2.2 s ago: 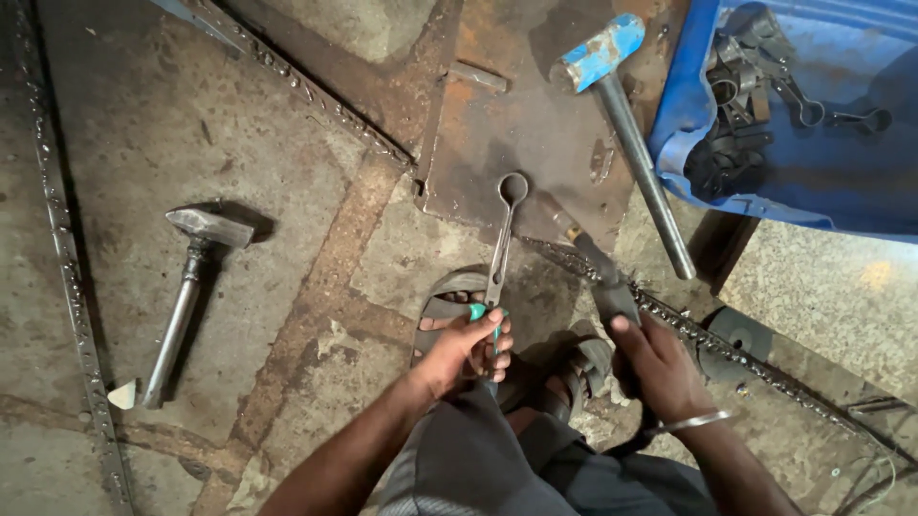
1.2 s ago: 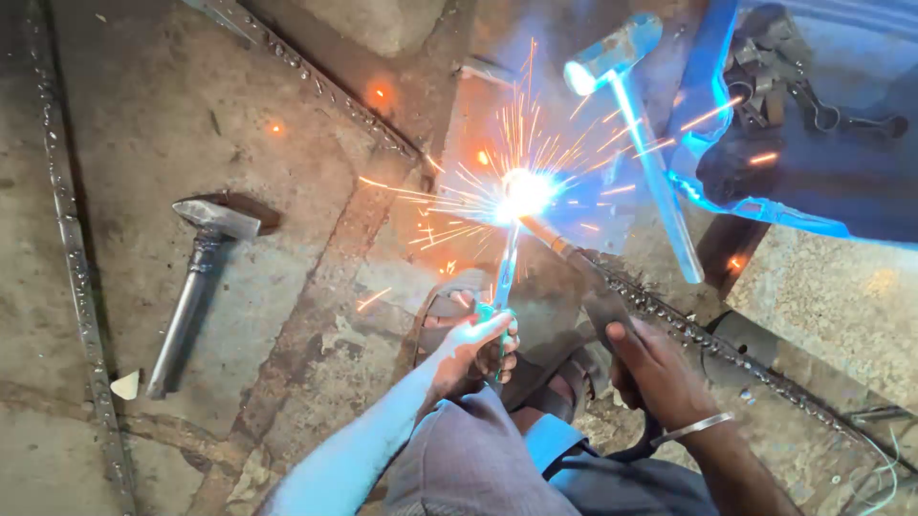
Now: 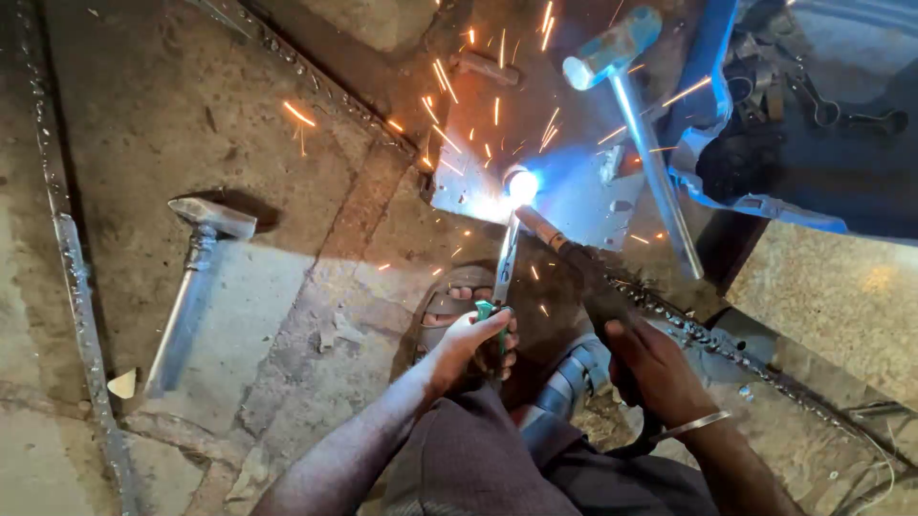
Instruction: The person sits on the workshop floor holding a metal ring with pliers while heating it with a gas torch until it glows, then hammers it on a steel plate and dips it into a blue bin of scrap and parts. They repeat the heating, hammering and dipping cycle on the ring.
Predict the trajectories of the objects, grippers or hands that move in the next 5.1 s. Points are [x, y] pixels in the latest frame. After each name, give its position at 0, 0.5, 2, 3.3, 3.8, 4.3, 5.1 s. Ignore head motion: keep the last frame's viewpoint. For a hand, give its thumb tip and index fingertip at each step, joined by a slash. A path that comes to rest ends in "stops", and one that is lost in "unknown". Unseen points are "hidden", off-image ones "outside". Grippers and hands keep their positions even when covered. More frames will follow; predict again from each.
green-handled long-nose pliers: [499, 291] [501, 293] [504, 293] [387, 209] [395, 211] [403, 209] [383, 226]
welding torch with black handle: [598, 287] [601, 290] [648, 320] [645, 311] stops
metal ring clamp with tail: [518, 191] [524, 195] [554, 212] outside stops
left hand: [505, 313]/[509, 326] [505, 314]/[511, 329] [509, 319]/[514, 326] [405, 228]/[411, 224] [413, 237]/[418, 237] [423, 237]/[428, 232] [397, 257]/[400, 252]
right hand: [615, 325]/[610, 353] [616, 326]/[612, 347] [635, 329]/[650, 338] unknown

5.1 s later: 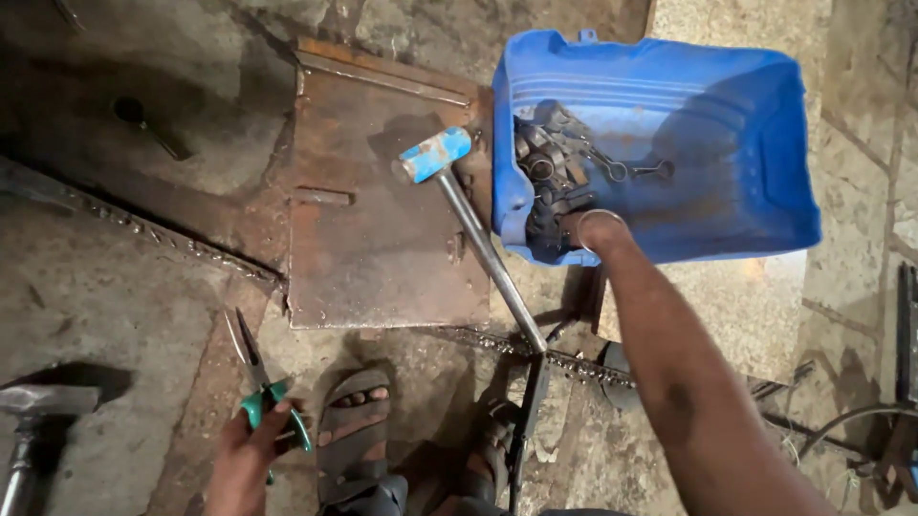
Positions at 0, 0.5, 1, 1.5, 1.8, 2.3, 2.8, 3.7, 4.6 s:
green-handled long-nose pliers: [260, 377] [287, 367] [305, 377] [348, 396] [367, 387] [369, 378] [361, 365] stops
metal ring clamp with tail: hidden [581, 219] [475, 242] [366, 269] [363, 272] [363, 272] [363, 272] [367, 269] [372, 269]
left hand: [280, 404]/[287, 397] [307, 396]/[315, 387] [322, 409]/[328, 400] [352, 434]/[360, 414] [370, 428]/[380, 412] [370, 425]/[380, 409] [356, 414]/[373, 395] [359, 417]/[375, 391] [364, 411]/[385, 387]
right hand: [572, 221]/[572, 215] [582, 224]/[603, 216] [507, 260]/[514, 247] [346, 267]/[357, 243] [405, 334]/[414, 337] [380, 442]/[388, 436] [369, 432]/[377, 424] [371, 434]/[378, 424] [373, 427]/[377, 416]

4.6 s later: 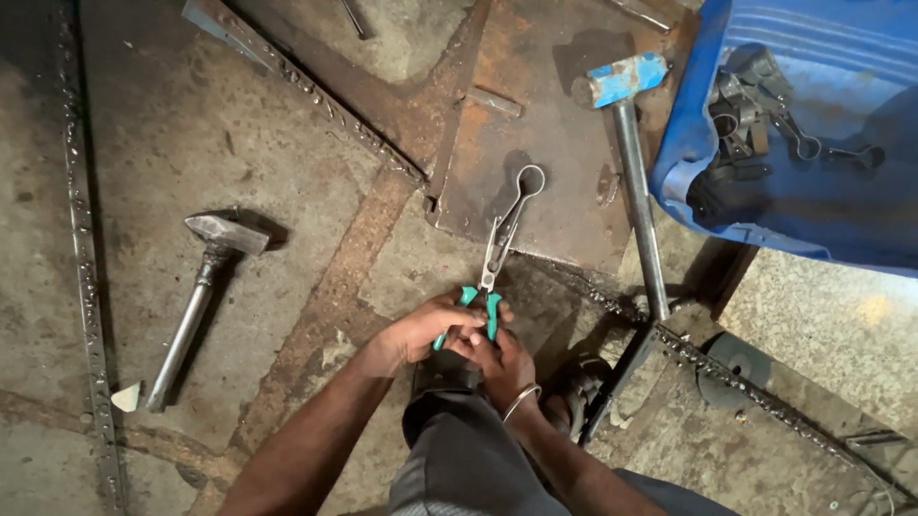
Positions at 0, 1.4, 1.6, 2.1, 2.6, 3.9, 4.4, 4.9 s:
green-handled long-nose pliers: [488, 278] [475, 268] [476, 274] [474, 273] [477, 275] [497, 299] stops
blue-headed sledge hammer: [631, 155] [631, 155] [631, 155] [631, 155] [631, 155] [642, 156] [701, 363] [648, 292]
metal ring clamp with tail: [528, 189] [509, 169] [511, 170] [508, 180] [506, 179] [517, 200] [521, 201] [524, 206]
left hand: [479, 320]/[501, 307] [469, 310]/[489, 295] [468, 315]/[488, 302] [467, 314]/[488, 299] [482, 315]/[493, 309] [504, 315]/[507, 340] stops
right hand: [476, 338]/[478, 329] [489, 164]/[522, 139] [490, 170]/[522, 149] [488, 180]/[527, 147] [486, 181]/[520, 150] [621, 275]/[630, 272] [636, 348]/[631, 330] [628, 320]/[634, 304]

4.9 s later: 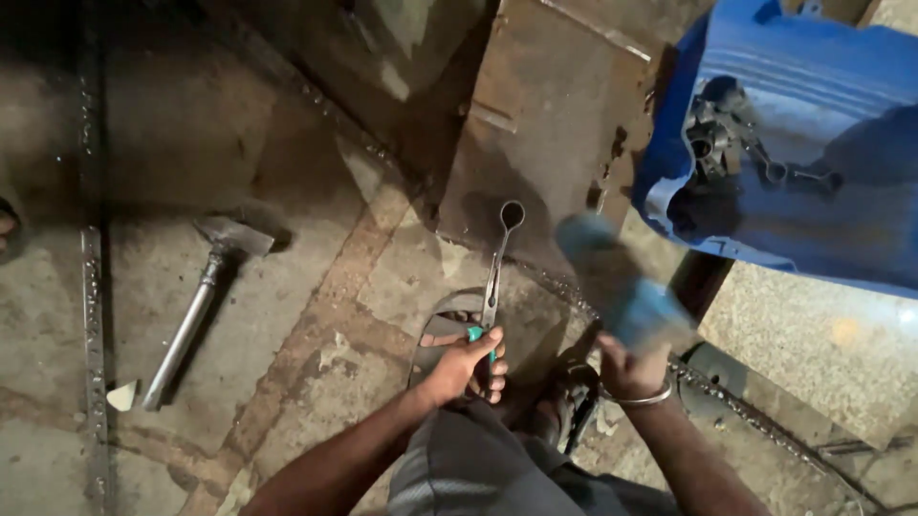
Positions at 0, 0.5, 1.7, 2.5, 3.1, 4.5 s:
green-handled long-nose pliers: [489, 315] [490, 316] [485, 318] [470, 323] stops
welding torch with black handle: [600, 384] [600, 384] [616, 328] [561, 323] [560, 324] [572, 307]
blue-headed sledge hammer: [625, 304] [615, 191] [595, 151] stops
left hand: [495, 328]/[494, 352] [497, 334]/[495, 358] [491, 335]/[488, 357] [478, 339]/[474, 362] stops
right hand: [607, 330]/[613, 315] [612, 239]/[629, 246] [611, 375]/[618, 368] [573, 347]/[573, 373] [572, 348]/[572, 375] [581, 339]/[575, 363]

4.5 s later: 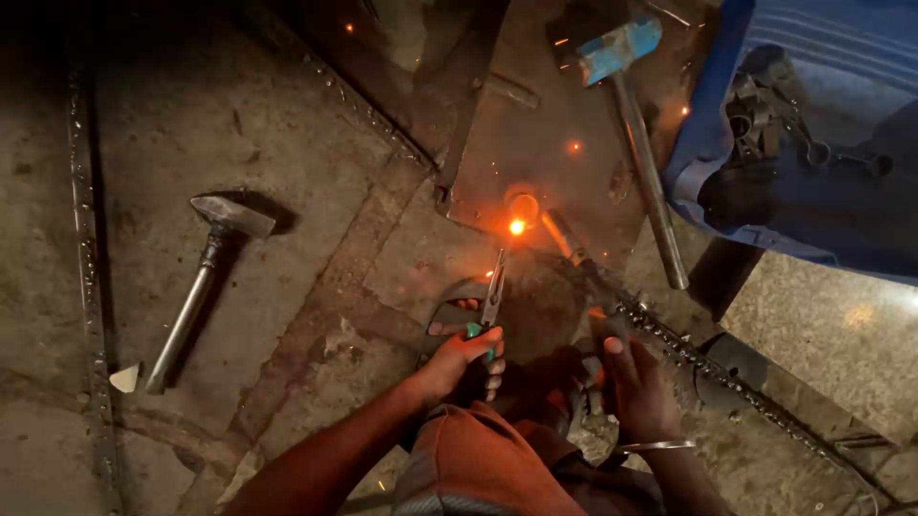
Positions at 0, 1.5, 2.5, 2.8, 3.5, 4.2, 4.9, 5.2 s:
green-handled long-nose pliers: [489, 311] [410, 241] [461, 269] [477, 282] [476, 273] [503, 283] [502, 301] [501, 308]
welding torch with black handle: [602, 304] [596, 304] [574, 252] stops
metal ring clamp with tail: [521, 214] [517, 206] [539, 195] [542, 192] [546, 193] [537, 182] [531, 200] [529, 211]
left hand: [498, 330]/[494, 353] [381, 257]/[376, 236] [467, 304]/[431, 285] [466, 297]/[451, 301] [467, 284]/[466, 297] [505, 310]/[515, 324] [509, 325]/[509, 341] [504, 332]/[504, 351]
right hand: [610, 337]/[600, 359] [603, 338]/[605, 364] [532, 328]/[571, 296] [517, 329]/[537, 308] [451, 330]/[448, 332] [520, 339]/[522, 347] [672, 249]/[712, 244] [558, 283]/[619, 254]

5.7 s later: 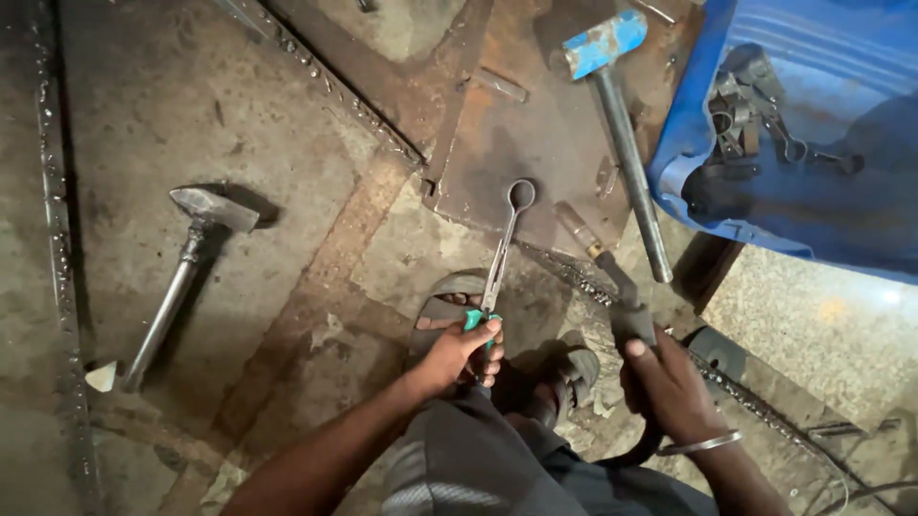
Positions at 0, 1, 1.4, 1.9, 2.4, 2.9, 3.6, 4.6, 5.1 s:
green-handled long-nose pliers: [489, 300] [490, 302] [490, 302] [489, 304] [488, 304] [490, 302] [494, 299] [483, 299] [473, 265]
welding torch with black handle: [628, 304] [590, 305] [589, 304] [590, 302] [591, 302] [592, 303] [730, 329] [651, 300] [651, 291]
metal ring clamp with tail: [519, 202] [513, 199] [514, 200] [513, 203] [517, 205] [517, 206] [523, 201] [514, 202] [489, 151]
left hand: [495, 323]/[493, 341] [498, 329]/[496, 344] [498, 328]/[496, 344] [497, 327]/[497, 342] [496, 328]/[498, 345] [497, 328]/[497, 344] [497, 327]/[498, 341] [488, 330]/[491, 337] [483, 293]/[483, 302]
right hand: [632, 338]/[624, 342] [598, 333]/[595, 353] [599, 332]/[600, 361] [599, 330]/[597, 352] [597, 330]/[594, 349] [597, 328]/[598, 354] [719, 351]/[697, 358] [628, 347]/[665, 322] [599, 391]/[599, 351]

